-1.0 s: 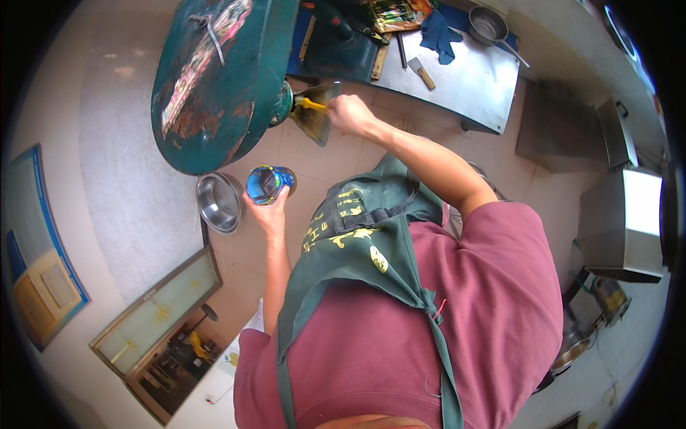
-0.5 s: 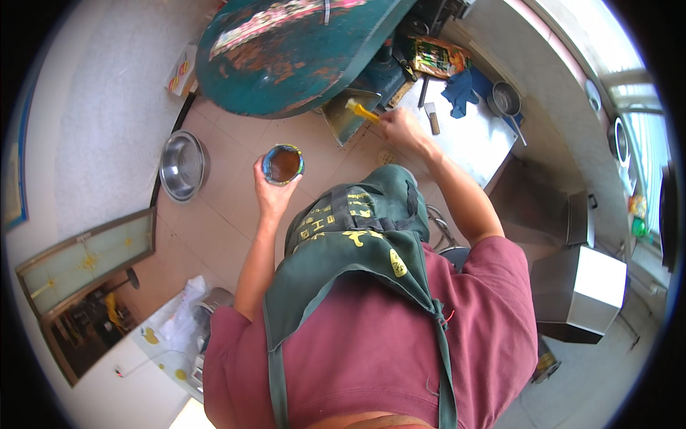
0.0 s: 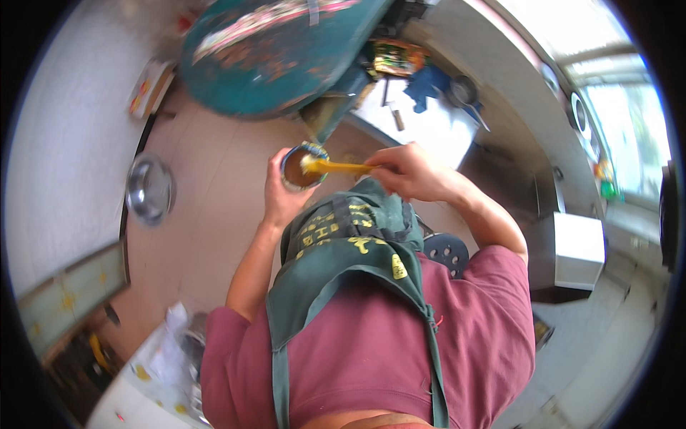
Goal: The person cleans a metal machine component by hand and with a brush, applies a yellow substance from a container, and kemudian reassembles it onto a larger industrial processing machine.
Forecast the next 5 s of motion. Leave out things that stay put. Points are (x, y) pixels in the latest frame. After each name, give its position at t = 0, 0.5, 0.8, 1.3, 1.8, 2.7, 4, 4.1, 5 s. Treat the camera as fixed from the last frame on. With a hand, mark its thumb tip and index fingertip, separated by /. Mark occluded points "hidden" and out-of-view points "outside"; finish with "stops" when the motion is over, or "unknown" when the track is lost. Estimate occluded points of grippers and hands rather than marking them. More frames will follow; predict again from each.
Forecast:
blue can of oil: (303, 167) (416, 102) (507, 52) (539, 41) (532, 39) (532, 45) stops
yellow brush: (337, 166) (402, 112) (489, 58) hidden hidden hidden hidden hidden hidden
pale blue bowl lid: (550, 78) (550, 78) (550, 78) (537, 71) (544, 43) stops
blue cloth: (426, 86) (426, 86) (426, 86) (426, 86) (426, 86) (426, 86) (422, 84) (422, 85) (415, 130)
left hand: (318, 183)/(291, 150) (398, 129)/(391, 89) (484, 72)/(485, 40) (531, 52)/(525, 29) (525, 53)/(519, 29) (389, 153)/(379, 147) (399, 71)/(416, 82) (395, 76)/(413, 86) (409, 111)/(420, 115)
right hand: (377, 171)/(369, 171) (451, 108)/(444, 107) (532, 85)/(546, 85) (528, 73)/(545, 70) (539, 50)/(550, 38) (451, 105)/(448, 91) (419, 69)/(419, 65) (417, 73)/(414, 68) (443, 136)/(440, 104)

